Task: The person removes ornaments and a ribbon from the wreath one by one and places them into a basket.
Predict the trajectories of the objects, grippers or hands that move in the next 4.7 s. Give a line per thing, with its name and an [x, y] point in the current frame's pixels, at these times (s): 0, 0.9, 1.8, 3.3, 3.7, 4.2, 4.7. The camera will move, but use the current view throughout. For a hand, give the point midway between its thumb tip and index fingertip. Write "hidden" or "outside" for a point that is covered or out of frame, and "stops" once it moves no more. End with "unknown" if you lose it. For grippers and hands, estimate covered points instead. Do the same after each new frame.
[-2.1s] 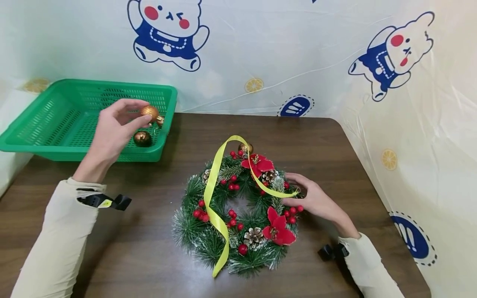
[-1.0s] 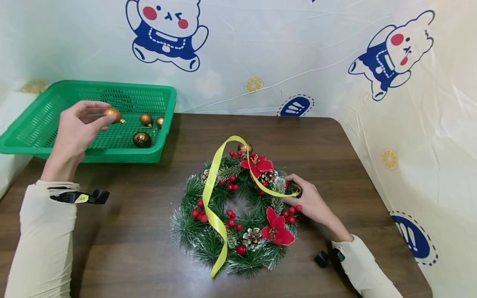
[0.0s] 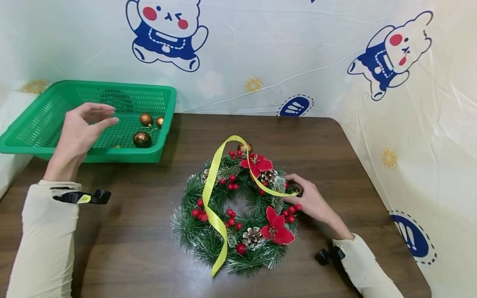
left hand: [108, 112] [147, 119] [191, 132] [229, 131] [230, 130] [232, 137] [235, 143]

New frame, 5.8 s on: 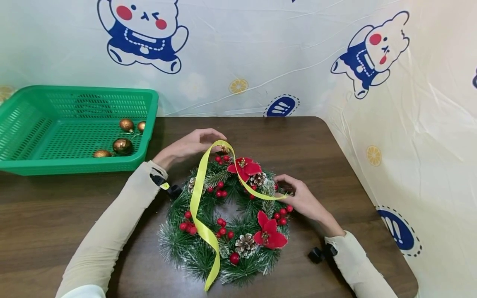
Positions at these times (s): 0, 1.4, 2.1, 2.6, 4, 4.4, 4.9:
shiny gold ball ornament: [224, 149] [220, 144] [216, 136] [203, 133] [156, 133] [130, 136] [106, 134]
left hand: [216, 144] [213, 140] [208, 133] [194, 130] [148, 126] [125, 127] [103, 125]

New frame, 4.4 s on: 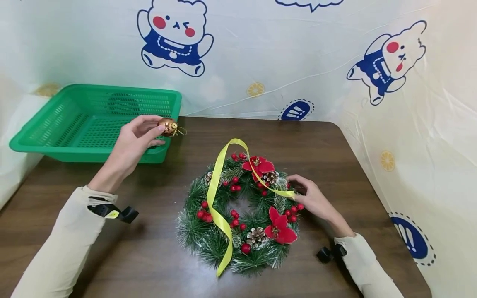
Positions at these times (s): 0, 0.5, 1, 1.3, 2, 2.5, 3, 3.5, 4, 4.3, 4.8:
shiny gold ball ornament: [168, 127] [148, 125] [137, 128] [137, 130] [129, 134] [121, 138] stops
yellow ribbon: [220, 159] [220, 159] [220, 159] [220, 159] [220, 159] [220, 159] [220, 159] [220, 159] [229, 153] stops
left hand: [156, 123] [137, 121] [128, 125] [128, 128] [129, 129] [143, 131] [198, 198] [213, 226] [205, 204] [197, 203] [193, 198]
right hand: [280, 188] [280, 188] [280, 188] [280, 188] [280, 188] [282, 187] [285, 178] [271, 190] [274, 189] [267, 189] [272, 182]

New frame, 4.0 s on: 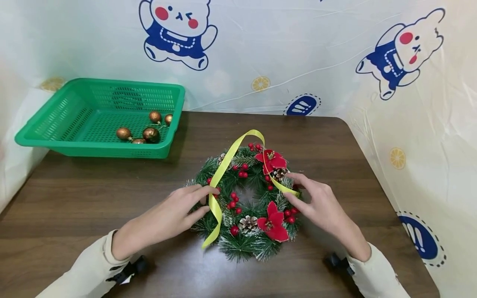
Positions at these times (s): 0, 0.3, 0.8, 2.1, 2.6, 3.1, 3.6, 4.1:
yellow ribbon: [233, 149] [228, 152] [229, 149] [230, 147] [223, 120] [208, 128] [175, 124] [145, 124]
left hand: [208, 200] [199, 199] [196, 195] [176, 163] [160, 147] [142, 137] [111, 119] [89, 114]
right hand: [278, 187] [271, 186] [276, 179] [290, 141] [297, 114] [275, 102] [234, 86] [186, 79]

